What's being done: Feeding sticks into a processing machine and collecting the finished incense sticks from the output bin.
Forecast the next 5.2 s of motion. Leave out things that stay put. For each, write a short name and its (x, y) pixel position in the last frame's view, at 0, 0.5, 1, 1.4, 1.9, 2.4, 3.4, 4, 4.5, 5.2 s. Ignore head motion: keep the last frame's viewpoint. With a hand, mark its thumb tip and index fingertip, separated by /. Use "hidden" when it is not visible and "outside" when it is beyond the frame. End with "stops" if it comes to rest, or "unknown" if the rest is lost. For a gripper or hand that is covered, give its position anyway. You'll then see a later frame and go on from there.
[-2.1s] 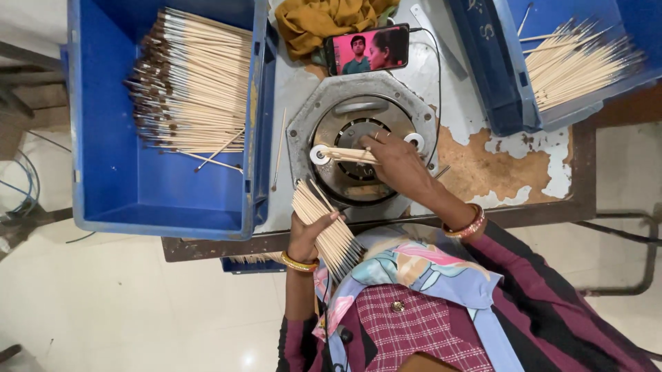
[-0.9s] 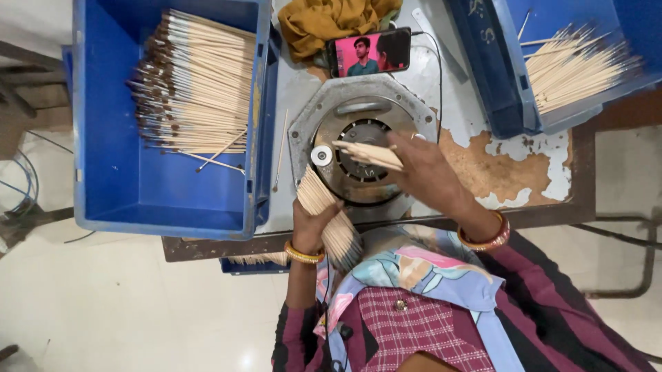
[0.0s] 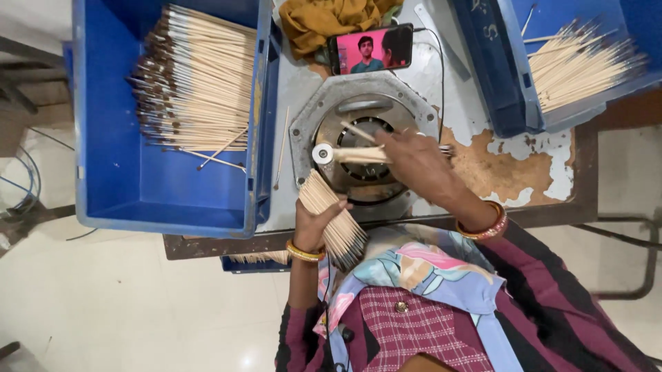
bundle of dark-tipped wooden sticks: (331, 218) (327, 224) (327, 219) (329, 215) (329, 221) (327, 209) (344, 221) (343, 224) (343, 230) (331, 223)
small bundle of wooden sticks: (387, 155) (362, 185) (378, 145) (359, 194) (374, 148) (392, 151) (373, 164) (379, 168) (376, 172) (547, 87)
left hand: (342, 207)/(336, 196) (339, 213)/(328, 194) (327, 202)/(329, 196) (344, 209)/(337, 191) (334, 209)/(330, 198) (344, 203)/(337, 187) (357, 217)/(349, 200) (356, 219)/(345, 200) (357, 221)/(345, 204) (335, 214)/(328, 201)
right hand: (387, 158)/(380, 143) (362, 180)/(354, 158) (381, 150)/(371, 128) (360, 195)/(354, 180) (378, 152)/(368, 130) (382, 168)/(377, 151) (356, 176)/(354, 171) (361, 179)/(359, 166) (358, 184)/(357, 173) unknown

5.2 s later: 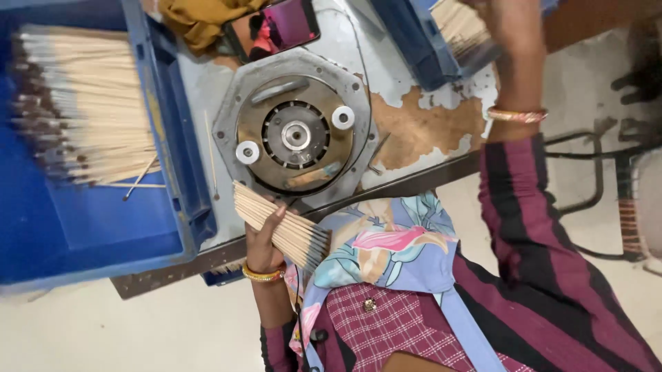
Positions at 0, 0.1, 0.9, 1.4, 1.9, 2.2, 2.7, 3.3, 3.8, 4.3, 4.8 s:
small bundle of wooden sticks: (464, 34) (484, 17) hidden hidden hidden hidden hidden hidden hidden hidden hidden
small bundle of wooden sticks: hidden hidden hidden (333, 126) (297, 126) (306, 162) (290, 137) (301, 135) (300, 182) (298, 139) (300, 136)
left hand: (282, 214)/(273, 203) (279, 211)/(271, 201) (287, 218)/(275, 202) (252, 208)/(258, 202) (279, 218)/(272, 207) (285, 210)/(278, 193) (275, 215)/(269, 206) (264, 214)/(265, 207) (287, 210)/(277, 196) (277, 217)/(274, 209) (271, 207)/(266, 201)

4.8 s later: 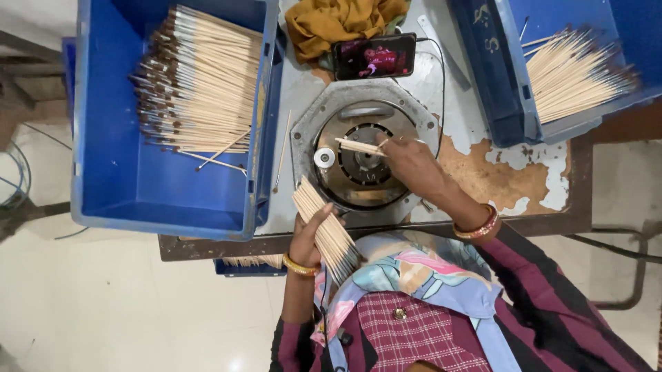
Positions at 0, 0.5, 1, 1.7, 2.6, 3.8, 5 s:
small bundle of wooden sticks: (379, 151) (357, 207) (370, 156) (376, 154) (372, 152) (358, 211) (379, 149)
left hand: (329, 208)/(324, 202) (348, 221)/(340, 201) (326, 219)/(324, 211) (330, 219)/(326, 210) (319, 214)/(317, 207) (345, 227)/(341, 210) (324, 208)/(326, 203)
right hand: (390, 155)/(379, 138) (367, 207)/(354, 192) (382, 157)/(372, 139) (389, 155)/(378, 138) (381, 155)/(375, 145) (365, 213)/(355, 202) (389, 151)/(377, 136)

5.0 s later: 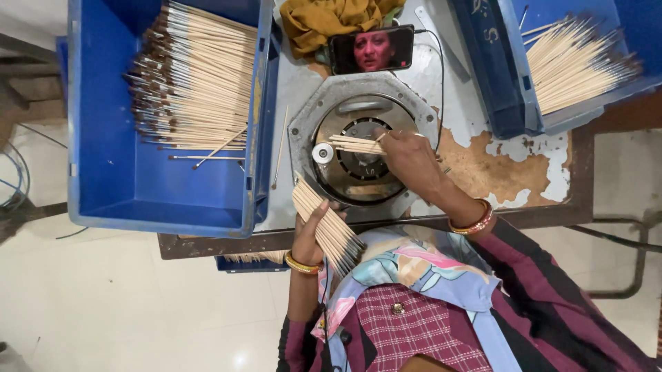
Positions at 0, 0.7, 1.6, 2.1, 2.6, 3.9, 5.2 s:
small bundle of wooden sticks: (378, 148) (409, 161) (368, 204) (374, 159) (362, 213) (375, 155) (367, 205)
left hand: (324, 208)/(325, 203) (334, 209)/(331, 202) (350, 227)/(343, 204) (326, 217)/(326, 210) (348, 232)/(340, 209) (318, 216)/(317, 208) (347, 221)/(343, 207)
right hand: (388, 149)/(375, 135) (393, 181)/(384, 160) (380, 207)/(367, 188) (385, 157)/(377, 146) (371, 216)/(361, 208) (380, 157)/(372, 138) (370, 205)/(369, 195)

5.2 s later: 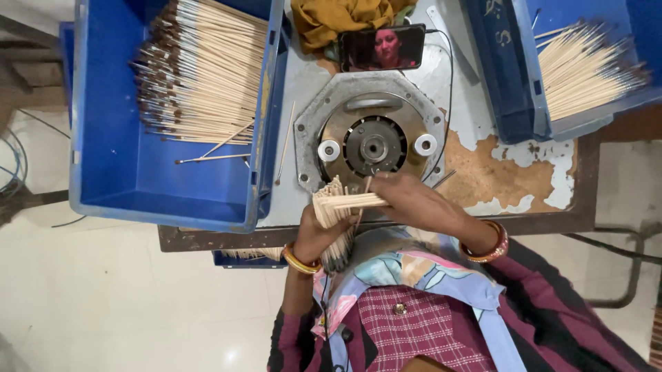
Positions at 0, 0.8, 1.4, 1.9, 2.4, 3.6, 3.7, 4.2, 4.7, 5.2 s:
bundle of dark-tipped wooden sticks: (334, 221) (333, 224) (325, 223) (333, 218) (336, 218) (328, 218) (328, 225) (329, 208) (327, 218) (328, 219)
small bundle of wooden sticks: (372, 200) (372, 204) (377, 156) (385, 151) (368, 200) (383, 151) (380, 152) (405, 154) (369, 163) (384, 153)
left hand: (351, 216)/(347, 202) (350, 222)/(344, 200) (338, 217)/(334, 207) (335, 205)/(335, 198) (351, 214)/(346, 198) (331, 206)/(331, 197) (332, 211)/(332, 203) (343, 202)/(340, 195) (339, 211)/(337, 197) (341, 206)/(337, 198)
right hand: (375, 200)/(374, 191) (381, 205)/(376, 195) (377, 167)/(371, 146) (394, 151)/(386, 133) (372, 196)/(367, 181) (392, 152)/(382, 131) (387, 154)/(378, 132) (394, 171)/(387, 153) (376, 171)/(364, 147) (393, 150)/(381, 132)

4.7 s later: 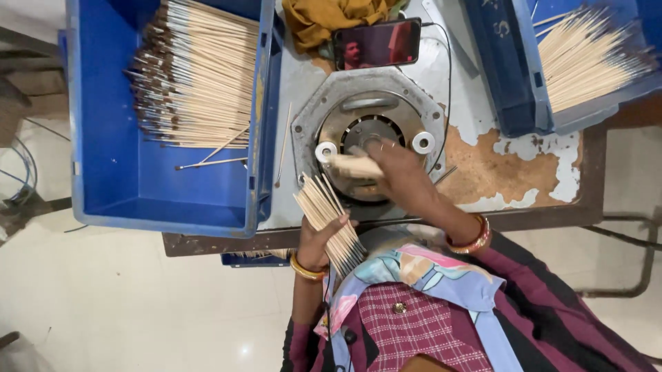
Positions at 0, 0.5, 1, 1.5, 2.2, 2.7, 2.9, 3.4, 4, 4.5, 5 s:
bundle of dark-tipped wooden sticks: (330, 223) (331, 224) (342, 223) (334, 227) (339, 224) (342, 225) (343, 226) (326, 230) (170, 163) (195, 124) (185, 153)
small bundle of wooden sticks: (370, 168) (386, 158) (370, 209) (383, 162) (382, 175) (383, 180) (385, 179) (448, 177) (574, 99) (579, 77) (573, 86)
left hand: (342, 217)/(340, 203) (344, 211)/(340, 203) (358, 220)/(351, 201) (348, 221)/(342, 209) (361, 229)/(351, 212) (364, 231)/(354, 214) (365, 231)/(355, 212) (339, 223)/(335, 214) (180, 142)/(155, 134) (210, 118)/(214, 102) (216, 143)/(216, 130)
right hand: (377, 176)/(365, 153) (394, 154)/(382, 136) (375, 209)/(368, 194) (390, 161)/(381, 141) (365, 193)/(372, 188) (363, 195)/(373, 196) (367, 195)/(372, 196) (443, 189)/(436, 178) (530, 78)/(527, 66) (567, 85)/(569, 85) (570, 91)/(569, 87)

